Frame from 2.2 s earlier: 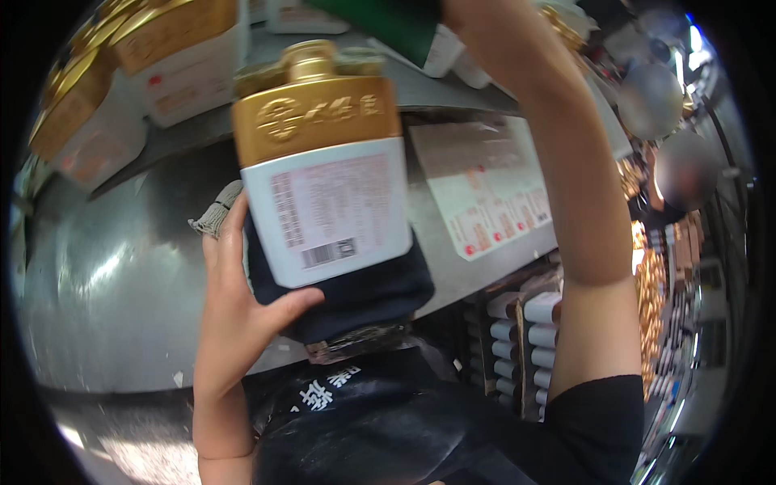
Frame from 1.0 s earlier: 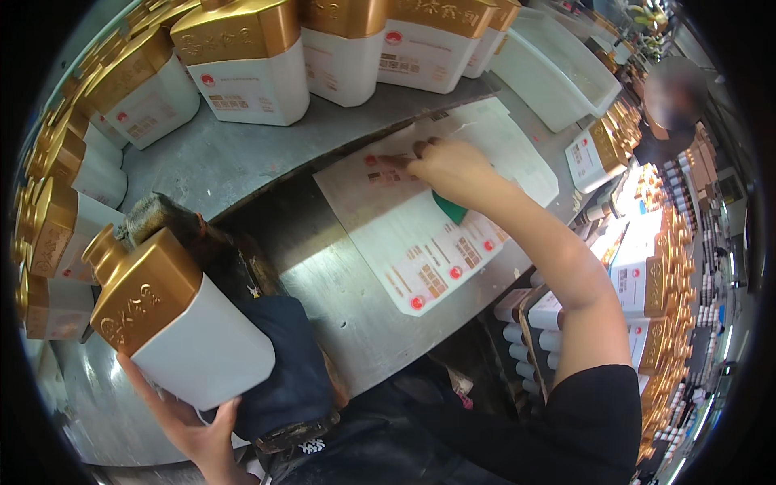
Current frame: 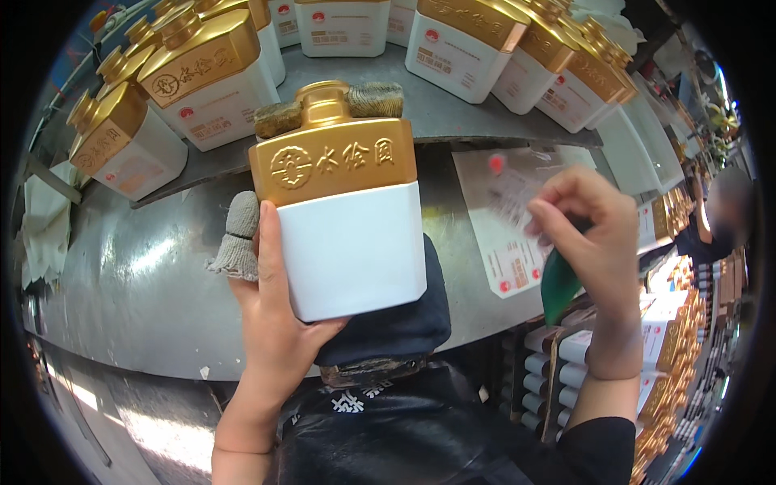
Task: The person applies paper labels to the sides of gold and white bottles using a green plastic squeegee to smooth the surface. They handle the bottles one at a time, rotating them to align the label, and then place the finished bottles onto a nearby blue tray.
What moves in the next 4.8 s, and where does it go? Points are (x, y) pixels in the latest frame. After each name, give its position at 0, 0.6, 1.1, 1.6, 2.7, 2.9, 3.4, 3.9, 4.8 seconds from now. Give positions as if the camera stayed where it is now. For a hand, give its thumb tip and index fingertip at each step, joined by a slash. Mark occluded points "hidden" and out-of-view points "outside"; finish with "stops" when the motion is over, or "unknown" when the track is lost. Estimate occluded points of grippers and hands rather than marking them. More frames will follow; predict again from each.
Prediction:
green plastic squeegee: (559, 281) (474, 313) (456, 319) (505, 232) (435, 327) (436, 328) (435, 325) (494, 271) (608, 269)
printed front label with red logo: (515, 188) (359, 263) (358, 251) (355, 252) stops
left hand: (358, 307)/(269, 205) (326, 267)/(260, 168) (313, 261)/(310, 205) (297, 265)/(306, 210) (323, 258)/(347, 213) (322, 258)/(348, 212) (323, 257)/(350, 213) (274, 270)/(245, 176) (232, 254)/(233, 205)
right hand: (533, 208)/(542, 201) (430, 225)/(453, 196) (393, 253)/(428, 160) (530, 139)/(465, 163) (438, 310)/(454, 308) (438, 309)/(454, 306) (436, 306)/(455, 304) (464, 275)/(469, 237) (398, 345)/(385, 328)

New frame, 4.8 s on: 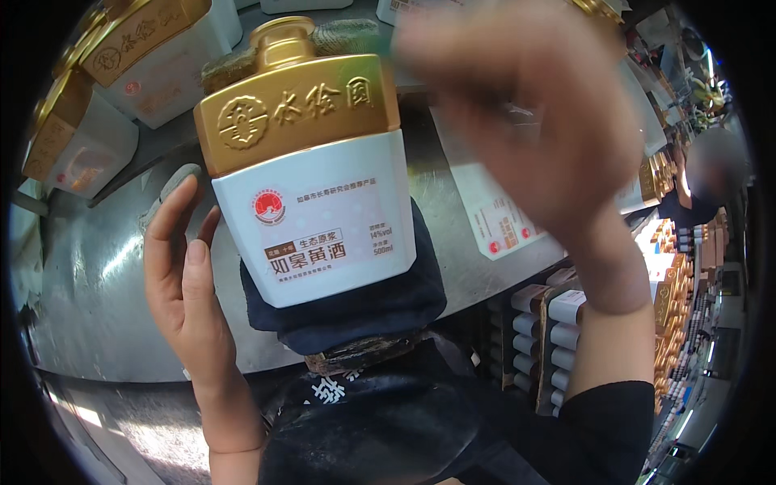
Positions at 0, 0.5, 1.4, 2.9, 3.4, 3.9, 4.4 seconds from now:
gold and white bottle: (309, 176) (309, 176) (234, 220) (265, 189) (215, 217) (216, 227) (299, 176)
green plastic squeegee: (601, 225) (618, 225) (565, 259) (548, 192) (585, 210) (588, 173) (626, 220)
printed front label with red logo: (323, 228) (323, 228) (225, 277) (252, 242) (208, 269) (212, 278) (297, 233)
small neck label: hidden hidden (532, 104) (532, 104) (532, 104) (537, 129) (543, 179)
left hand: (189, 239)/(185, 183) (161, 251)/(156, 199) (123, 231)/(119, 204) (160, 221)/(153, 198) (133, 224)/(132, 207) (135, 212)/(132, 202) (140, 171)/(152, 113)
right hand: (391, 326)/(375, 309) (622, 180)/(604, 192) (545, 221)/(526, 206) (547, 156)/(535, 141) (586, 175)/(578, 171) (577, 151)/(579, 153) (585, 153)/(567, 173)

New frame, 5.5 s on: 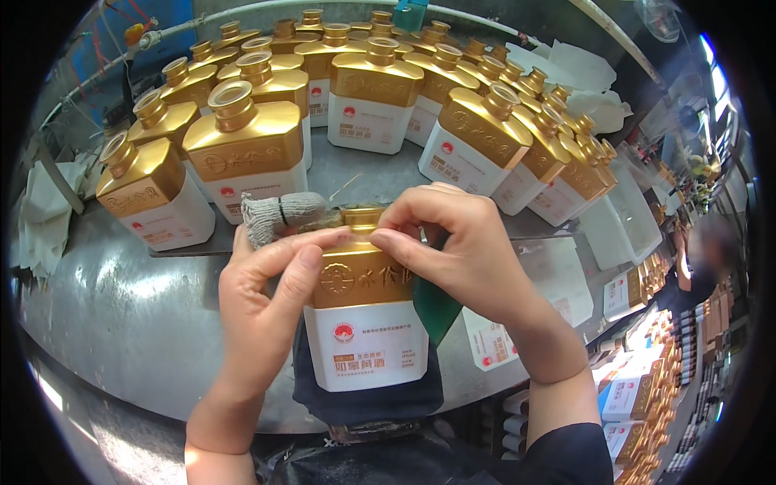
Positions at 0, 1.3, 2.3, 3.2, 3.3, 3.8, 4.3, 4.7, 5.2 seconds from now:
gold and white bottle: (364, 309) (364, 305) (388, 315) (393, 304) (390, 309) (397, 303) (512, 276) (395, 141) hidden
green plastic squeegee: (434, 303) (459, 275) (511, 355) (532, 330) (531, 323) (532, 315) (510, 333) (501, 332) (501, 332)
printed front label with red logo: (371, 349) (373, 348) (385, 349) (391, 324) (388, 330) (388, 324) (533, 351) (406, 176) hidden
left hand: (321, 251)/(335, 240) (352, 240)/(350, 217) (408, 272)/(389, 232) (445, 222)/(427, 217) (441, 211)/(430, 211) (441, 185)/(403, 169) (486, 131)/(395, 155) (385, 78)/(358, 80) (216, 394)/(198, 375)
right hand: (385, 240)/(396, 235) (390, 236)/(384, 212) (480, 303)/(473, 274) (498, 303)/(489, 280) (501, 302)/(492, 280) (509, 289)/(501, 272) (520, 307)/(512, 299) (531, 304)/(518, 302) (386, 386)/(370, 367)

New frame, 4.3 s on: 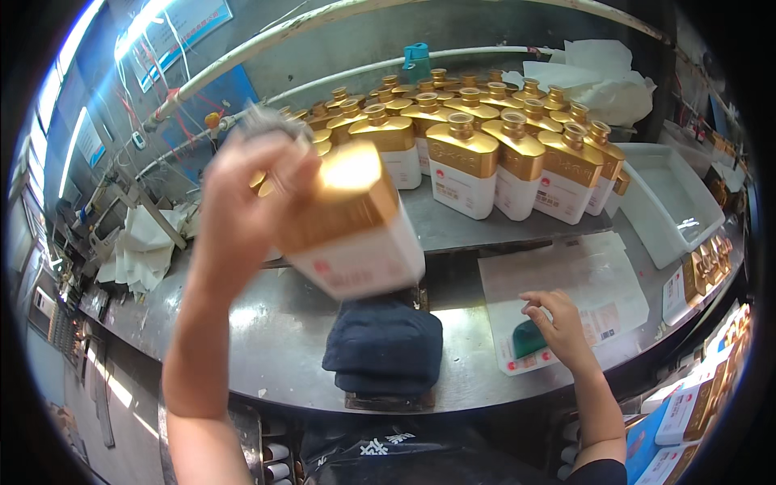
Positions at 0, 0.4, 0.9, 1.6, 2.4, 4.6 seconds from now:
gold and white bottle: (346, 224) (371, 178) hidden hidden hidden hidden
printed front label with red logo: (358, 267) (376, 199) hidden hidden hidden hidden
left hand: (314, 161)/(305, 182) (362, 135)/(347, 141) (255, 357)/(247, 342) (207, 380)/(206, 372) outside outside
right hand: (529, 308)/(526, 302) (538, 302)/(527, 302) (353, 343)/(349, 332) (234, 359)/(236, 354) (279, 367)/(279, 369) unknown

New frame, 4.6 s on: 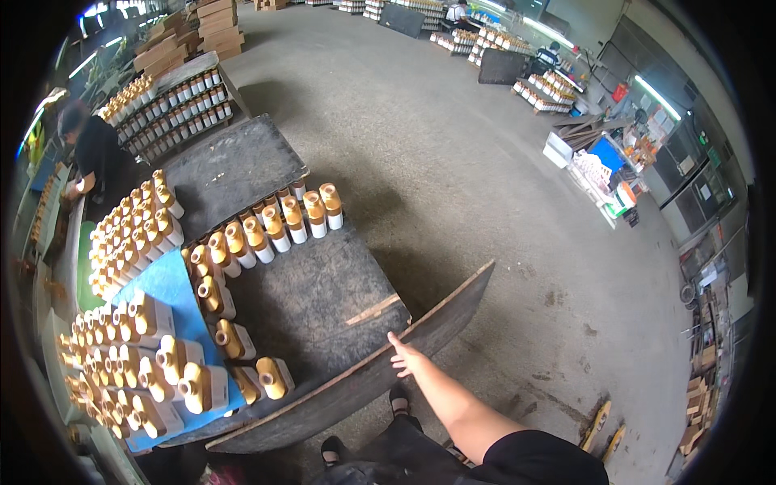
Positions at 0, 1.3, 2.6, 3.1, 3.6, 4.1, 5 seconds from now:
large black board: (376, 370) (421, 365) (414, 260) (389, 218) stops
gold and white bottle: (204, 388) (204, 388) (204, 388) (204, 388) (204, 388) (210, 388) (330, 267)
gold and white bottle: (179, 358) (179, 358) (179, 358) (179, 358) (179, 358) (179, 358) (239, 299)
left hand: outside (371, 483)/(371, 482) (431, 329)/(442, 322) (343, 419)/(347, 413) (240, 465)/(236, 455) (179, 391)/(163, 356) (242, 315)/(238, 294)
right hand: (389, 334)/(397, 349) (459, 321)/(459, 326) (423, 305)/(434, 311) (445, 337)/(450, 343) (401, 336)/(399, 339) (205, 408)/(179, 378) (323, 266)/(318, 256)

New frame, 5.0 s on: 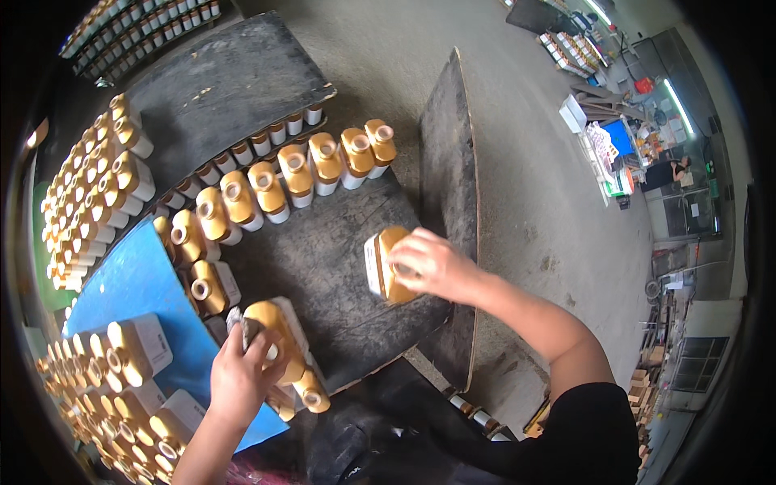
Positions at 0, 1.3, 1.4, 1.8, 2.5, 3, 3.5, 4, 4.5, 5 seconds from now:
gold and white bottle: (393, 264) (393, 184) (407, 186) stops
gold and white bottle: (274, 339) (375, 197) stops
gold and white bottle: (139, 348) (139, 348) (139, 348) (140, 345) (154, 350) (339, 238) (349, 210) (359, 203) stops
gold and white bottle: (107, 358) (107, 358) (107, 358) (107, 358) (122, 369) (269, 280) (316, 222) (328, 217) stops
gold and white bottle: (178, 421) (178, 421) (178, 421) (178, 421) (178, 421) (178, 421) (178, 421) (178, 421) (174, 420) (199, 424)
left hand: (285, 361)/(274, 335) (367, 244)/(362, 222) (355, 272)/(352, 256) (136, 363)/(115, 341) (123, 383)/(110, 366) (266, 292)/(257, 269) (329, 222)/(322, 208) (275, 332)/(257, 304) (145, 433)/(123, 414) (155, 437)/(138, 422)
right hand: (395, 274)/(392, 263) (405, 197)/(402, 188) (411, 219)/(408, 210) (192, 321)/(179, 306) (143, 363)/(135, 343) (328, 245)/(333, 229) (351, 215)/(345, 199) (340, 237)/(326, 213) (192, 455)/(163, 438) (200, 441)/(185, 428)

